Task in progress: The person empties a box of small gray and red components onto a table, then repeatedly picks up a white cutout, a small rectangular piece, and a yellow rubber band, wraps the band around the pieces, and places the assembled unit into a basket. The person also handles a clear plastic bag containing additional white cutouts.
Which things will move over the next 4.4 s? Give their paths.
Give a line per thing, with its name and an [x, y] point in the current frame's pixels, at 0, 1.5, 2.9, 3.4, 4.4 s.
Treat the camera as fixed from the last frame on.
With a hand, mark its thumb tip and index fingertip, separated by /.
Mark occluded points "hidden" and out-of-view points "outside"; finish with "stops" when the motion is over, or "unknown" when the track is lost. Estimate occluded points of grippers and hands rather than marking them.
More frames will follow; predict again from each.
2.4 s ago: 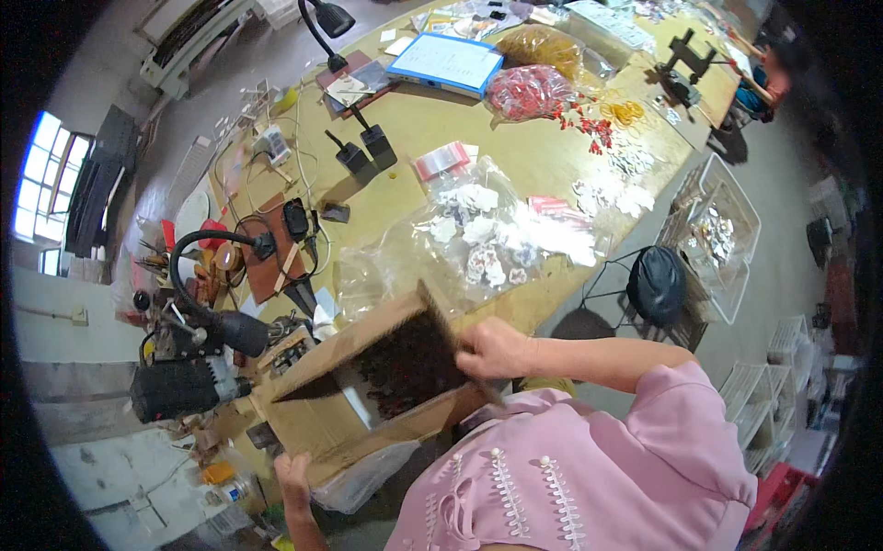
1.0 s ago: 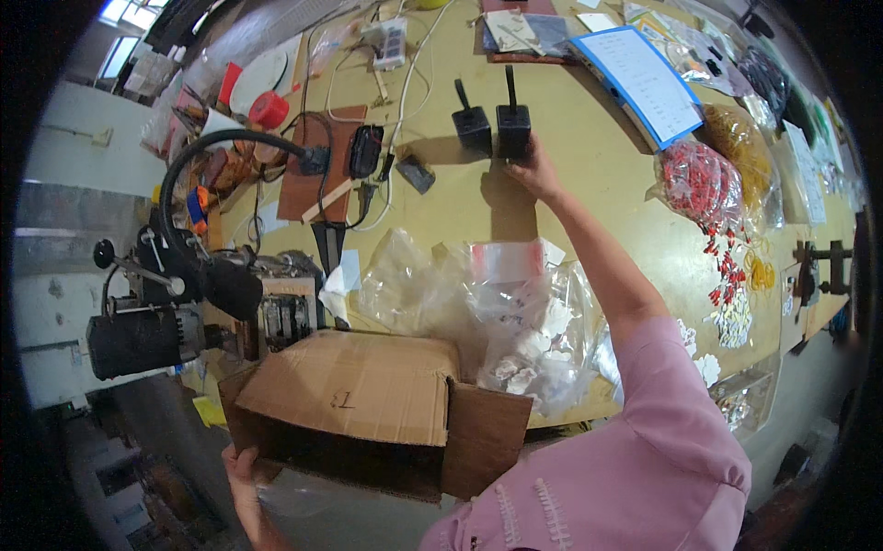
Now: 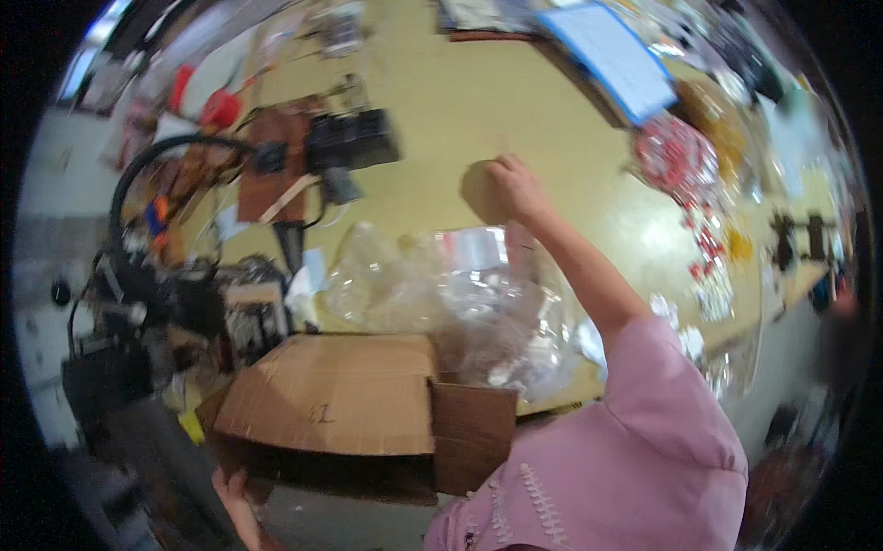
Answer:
brown cardboard box: [345, 413] [337, 409] [628, 223] [513, 60] [528, 69]
empty clear plastic bag: [297, 521] [304, 497] [761, 516] [597, 138] [548, 180]
bunch of small gray and red components: hidden [374, 416] [587, 194] [511, 84] [542, 111]
left hand: [234, 467]/[232, 457] [232, 442]/[232, 426] [732, 428]/[766, 401] [582, 9]/outside [581, 16]/[555, 12]
right hand: [489, 181]/[482, 167] [455, 386]/[443, 387] [620, 286]/[593, 280] [511, 166]/[480, 167] [496, 185]/[484, 190]

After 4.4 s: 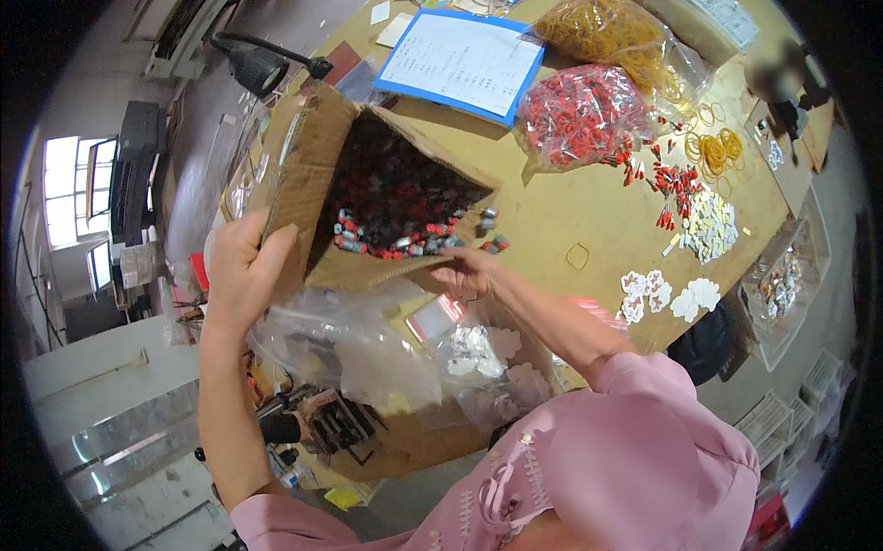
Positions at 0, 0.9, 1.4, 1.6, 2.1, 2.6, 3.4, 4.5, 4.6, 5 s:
brown cardboard box: [366, 186] [381, 212] stops
empty clear plastic bag: [345, 351] [425, 450] [409, 493] [351, 526] [370, 370] [383, 369] stops
bunch of small gray and red components: [400, 207] [471, 209] [496, 222] [506, 226] stops
left hand: [289, 229]/[285, 231] [375, 484]/[369, 508] [348, 523]/[358, 531] outside [362, 399]/[354, 389] [553, 309]/[547, 290] [686, 194]/[680, 192] [566, 274]/[543, 260] [566, 278]/[543, 264] [571, 252]/[553, 240]
right hand: [440, 248]/[436, 256] [454, 240]/[444, 213] [496, 245]/[483, 217] [550, 285]/[540, 261] [651, 381]/[649, 368] [681, 321]/[676, 311] [751, 209]/[747, 203] [679, 114]/[677, 91] stops

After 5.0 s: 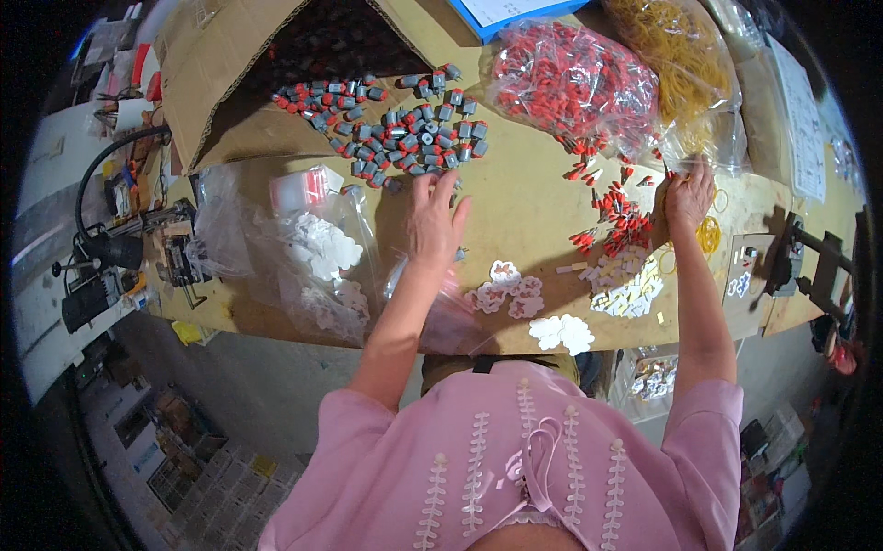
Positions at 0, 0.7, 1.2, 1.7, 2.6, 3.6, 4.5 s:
left hand: [466, 203]/[455, 179] [487, 164]/[482, 140] [488, 146]/[477, 121] [523, 189]/[520, 168] [464, 180]/[453, 153] [439, 192]/[425, 175] [457, 190]/[439, 169]

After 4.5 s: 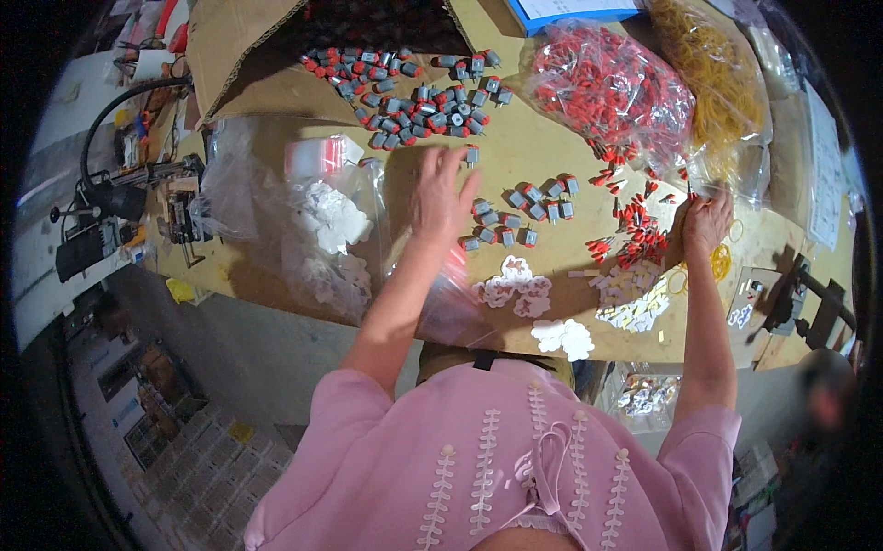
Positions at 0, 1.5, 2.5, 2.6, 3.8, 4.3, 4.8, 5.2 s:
bunch of small gray and red components: [430, 107] [430, 107] [538, 202] [538, 201] [521, 203] stops
left hand: [480, 177]/[465, 154] [530, 128]/[524, 113] [537, 159]/[533, 141] [541, 168]/[536, 148] [440, 141]/[427, 115] [471, 154]/[454, 130] [416, 150]/[401, 130] [446, 172]/[436, 151]

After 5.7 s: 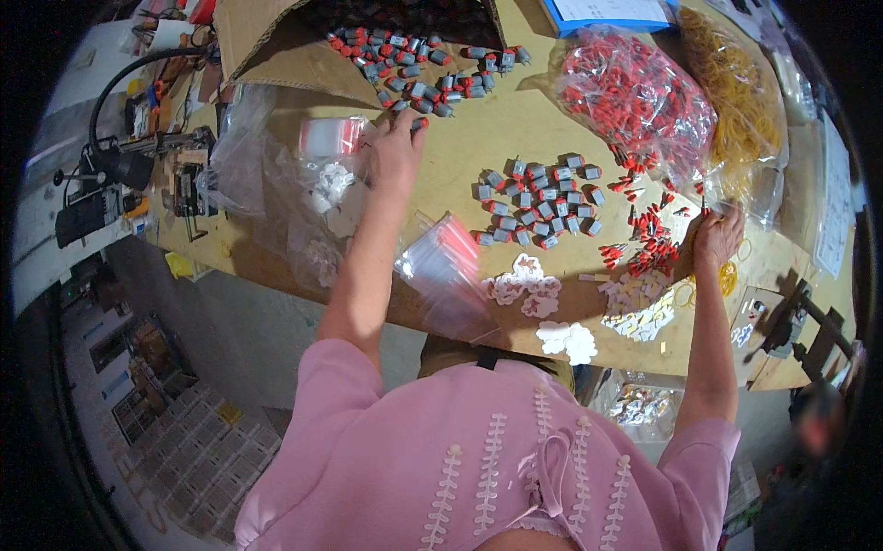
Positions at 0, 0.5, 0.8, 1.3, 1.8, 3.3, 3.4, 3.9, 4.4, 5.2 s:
left hand: [424, 132]/[413, 120] [451, 112]/[421, 96] [451, 129]/[433, 114] [465, 140]/[458, 122] [477, 150]/[462, 131] [441, 98]/[425, 84] [452, 102]/[437, 88] [513, 156]/[521, 129] [544, 153]/[556, 131] [535, 74]/[517, 47]

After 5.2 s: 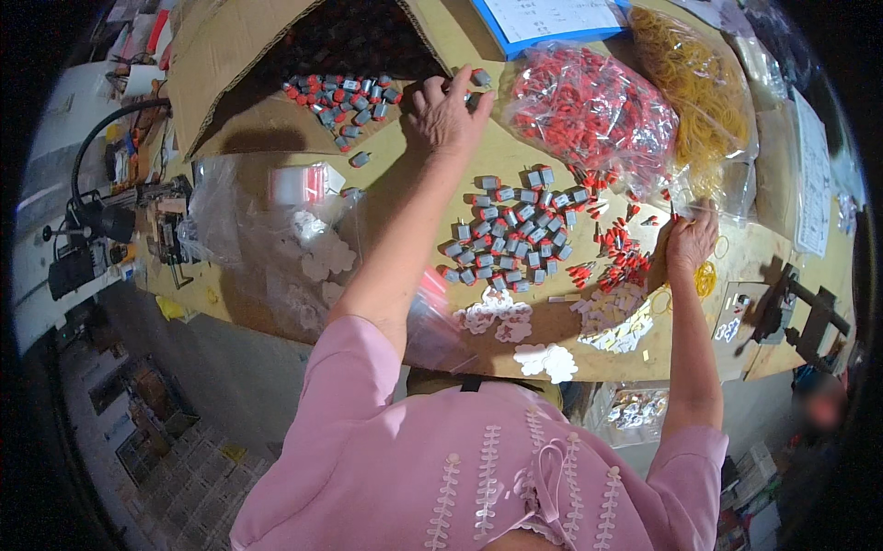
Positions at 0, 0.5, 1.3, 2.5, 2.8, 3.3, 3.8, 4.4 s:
left hand: [489, 99]/[469, 74] [504, 107]/[499, 77] [382, 144]/[355, 120] [462, 192]/[455, 172] [363, 188]/[345, 172] [391, 125]/[380, 106] [442, 138]/[429, 118] [458, 110]/[444, 101]

